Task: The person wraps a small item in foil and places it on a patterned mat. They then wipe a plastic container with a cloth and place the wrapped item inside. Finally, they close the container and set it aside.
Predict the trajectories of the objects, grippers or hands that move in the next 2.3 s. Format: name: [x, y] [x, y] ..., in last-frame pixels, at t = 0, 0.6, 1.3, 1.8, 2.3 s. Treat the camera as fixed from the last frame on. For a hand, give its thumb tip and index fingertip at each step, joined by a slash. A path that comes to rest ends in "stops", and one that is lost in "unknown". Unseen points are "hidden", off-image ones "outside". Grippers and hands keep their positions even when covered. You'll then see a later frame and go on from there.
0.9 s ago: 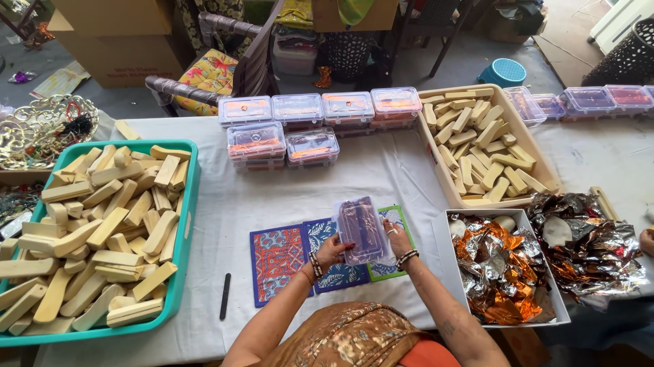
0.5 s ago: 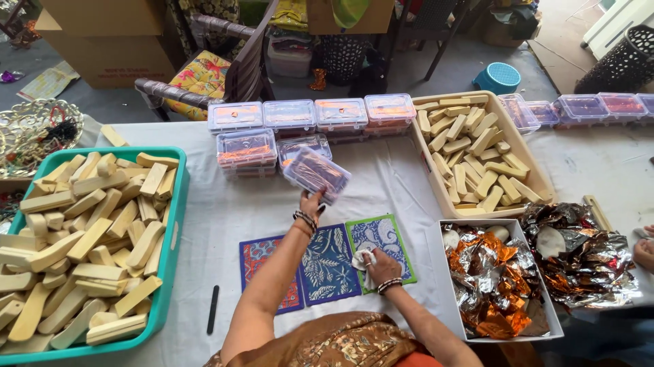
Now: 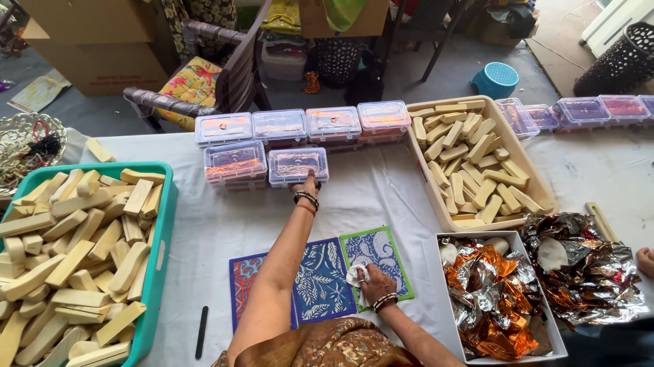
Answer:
white wiping cloth: [356, 274] [354, 276] [354, 274] [358, 274] [461, 212]
left hand: [312, 168]/[295, 177] [305, 159]/[297, 168] [323, 300]/[320, 274] [326, 298]/[322, 276] [334, 292]/[324, 272]
right hand: [358, 269]/[367, 271] [356, 270]/[364, 272] [355, 268]/[363, 268] [363, 264]/[373, 256] [465, 204]/[464, 197]

